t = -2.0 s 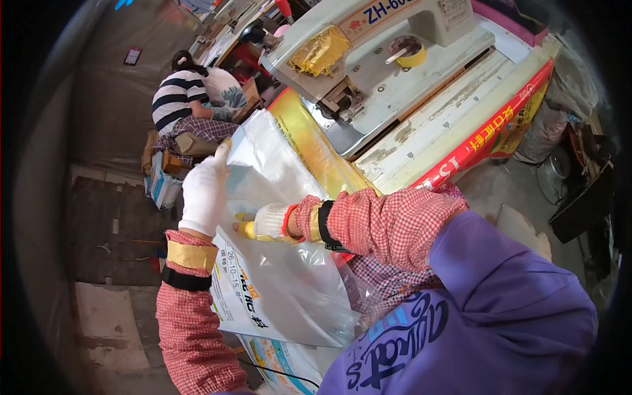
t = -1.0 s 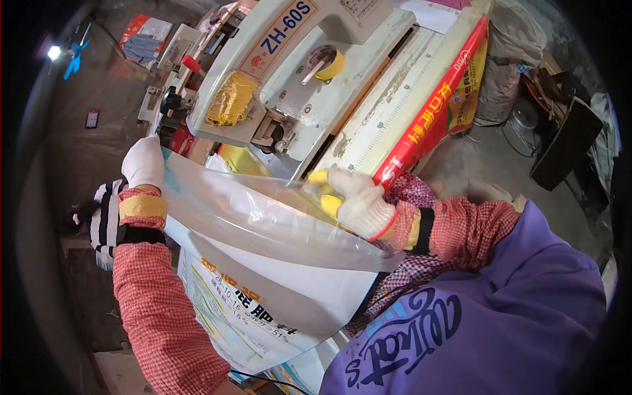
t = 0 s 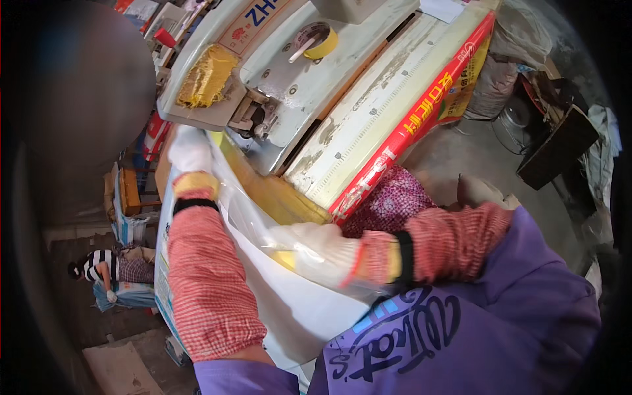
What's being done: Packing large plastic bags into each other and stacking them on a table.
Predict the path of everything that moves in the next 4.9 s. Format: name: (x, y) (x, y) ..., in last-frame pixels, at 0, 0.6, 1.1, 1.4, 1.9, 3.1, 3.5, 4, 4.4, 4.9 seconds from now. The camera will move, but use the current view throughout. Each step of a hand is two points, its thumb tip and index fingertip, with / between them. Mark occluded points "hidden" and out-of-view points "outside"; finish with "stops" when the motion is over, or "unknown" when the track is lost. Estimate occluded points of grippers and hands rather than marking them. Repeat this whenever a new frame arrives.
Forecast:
white and blue printed plastic bag with clear liner: (276, 301) (281, 263) (274, 250) (221, 223) (208, 182) (218, 229) (215, 246) (225, 218) (206, 225) (202, 238)
left hand: (192, 129)/(190, 129) (232, 132)/(229, 128) (219, 126)/(216, 127) (186, 113)/(180, 112) (316, 221)/(314, 211) (280, 344)/(263, 337) (328, 339)/(317, 334) (213, 305)/(196, 295) (358, 300)/(358, 288) (229, 203)/(224, 196)
right hand: (286, 249)/(274, 239) (375, 215)/(370, 210) (340, 203)/(358, 202) (269, 163)/(275, 154) (288, 156)/(281, 162) (284, 186)/(283, 174) (265, 181)/(268, 173) (268, 185)/(270, 176) (258, 178)/(260, 170) (294, 169)/(295, 162)

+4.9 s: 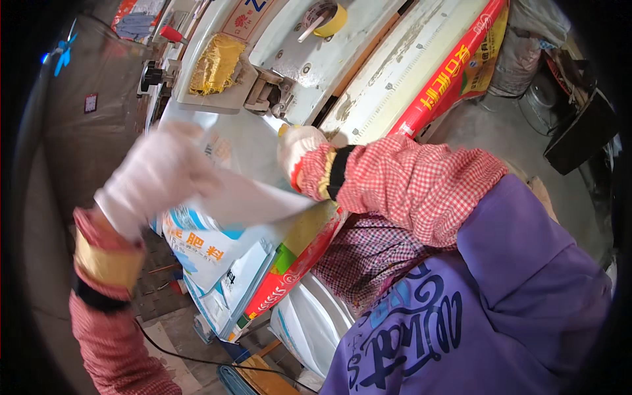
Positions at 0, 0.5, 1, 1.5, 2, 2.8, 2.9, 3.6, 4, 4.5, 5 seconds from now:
white and blue printed plastic bag with clear liner: (217, 227) (196, 203) (175, 228) (157, 246) (147, 229) (235, 285) (236, 284) (221, 289) (215, 296) (228, 280) (228, 291)
left hand: (237, 194)/(231, 188) (291, 179)/(286, 177) (210, 253)/(208, 247) (195, 272)/(166, 260) (146, 283)/(144, 283) (213, 289)/(211, 283) (207, 268)/(205, 260) (248, 198)/(253, 194) (212, 245)/(198, 236) (315, 313)/(310, 320) (335, 327)/(332, 323)
right hand: (304, 153)/(305, 146) (281, 150)/(279, 143) (254, 158)/(244, 149) (207, 200)/(217, 190) (218, 153)/(207, 132) (265, 196)/(251, 188) (273, 212)/(259, 206) (300, 257)/(294, 245) (263, 230)/(257, 224) (241, 251)/(237, 245) (272, 244)/(275, 237)

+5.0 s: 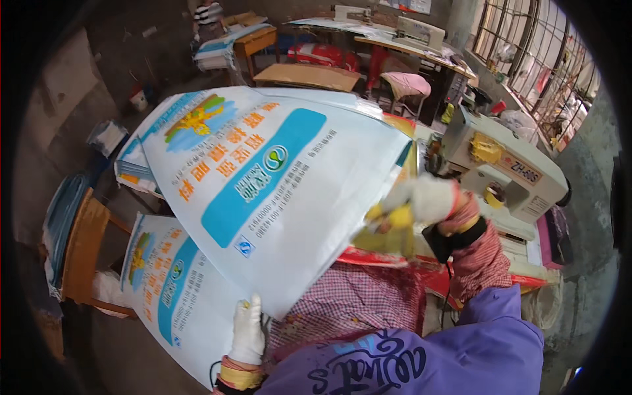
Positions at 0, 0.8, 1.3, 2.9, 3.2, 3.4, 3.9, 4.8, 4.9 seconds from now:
white and blue printed plastic bag with clear liner: (257, 168) (199, 212) (155, 285) (238, 287) stops
white and blue printed plastic bag with clear liner: (297, 108) (297, 108) (297, 108) (310, 135) (293, 136) (279, 134) (290, 134) (284, 163) (289, 163)
left hand: (269, 309)/(262, 301) (192, 312)/(196, 295) (210, 378)/(213, 372) (331, 196)/(335, 192) (335, 200)/(338, 194) (336, 189)/(330, 181) (259, 100)/(263, 107) (282, 321)/(291, 320) (292, 320)/(296, 317)
right hand: (388, 222)/(382, 219) (355, 178)/(345, 169) (252, 248)/(257, 243) (383, 189)/(372, 195) (343, 178)/(344, 184) (331, 166)/(342, 179) (376, 159)/(380, 158) (347, 123)/(343, 130) (356, 132)/(348, 140)

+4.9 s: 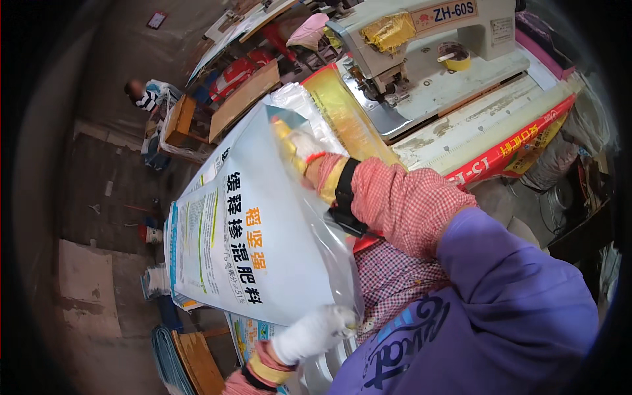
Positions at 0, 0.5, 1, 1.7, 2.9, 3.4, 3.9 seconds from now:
white and blue printed plastic bag with clear liner: (247, 227) (266, 259) (263, 255) (275, 231) (302, 259) (346, 227) (349, 234)
left hand: (350, 333)/(351, 329) (276, 145)/(281, 115) (250, 129)/(250, 120) (236, 24)/(235, 19) (314, 62)/(311, 63) (354, 89)/(356, 83) (353, 104)/(357, 102)
right hand: (278, 142)/(283, 150) (251, 198)/(243, 180) (263, 217)/(259, 207) (373, 214)/(372, 207) (375, 187)/(365, 177) (462, 199)/(452, 196) (467, 216)/(467, 218)

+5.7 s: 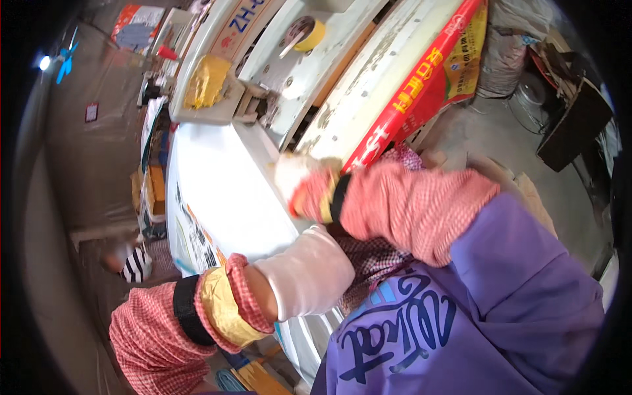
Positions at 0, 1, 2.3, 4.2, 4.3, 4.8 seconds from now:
white and blue printed plastic bag with clear liner: (222, 202) (208, 194) (222, 202) (182, 194) (164, 201) (230, 241)
left hand: (323, 289)/(311, 282) (314, 261)/(309, 258) (320, 270)/(315, 267) (144, 231)/(141, 227) (125, 241)/(118, 235) (226, 307)/(221, 304)
right hand: (291, 191)/(287, 181) (272, 168)/(274, 163) (298, 156)/(299, 145) (258, 145)/(255, 132) (255, 141)/(253, 128) (205, 196)/(192, 188)

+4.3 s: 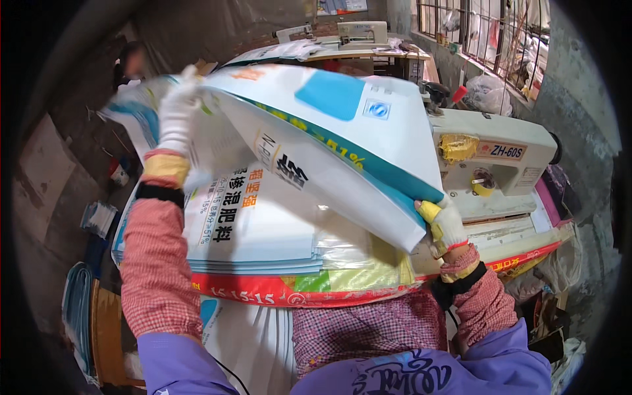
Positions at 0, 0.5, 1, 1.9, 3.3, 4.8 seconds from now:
white and blue printed plastic bag with clear liner: (286, 133) (239, 215) (203, 240) (164, 352) (253, 361) (253, 361)
white and blue printed plastic bag with clear liner: (232, 217) (232, 217) (232, 217) (232, 217) (232, 217) (259, 189)
left hand: (195, 97)/(198, 83) (173, 257)/(170, 249) (155, 302)/(156, 305) outside (325, 222)/(317, 215) (238, 184)/(235, 191)
right hand: (416, 202)/(416, 192) (376, 196)/(372, 177) (254, 160)/(264, 148) (259, 276)/(243, 270) (280, 322)/(280, 317) (289, 228)/(282, 222)

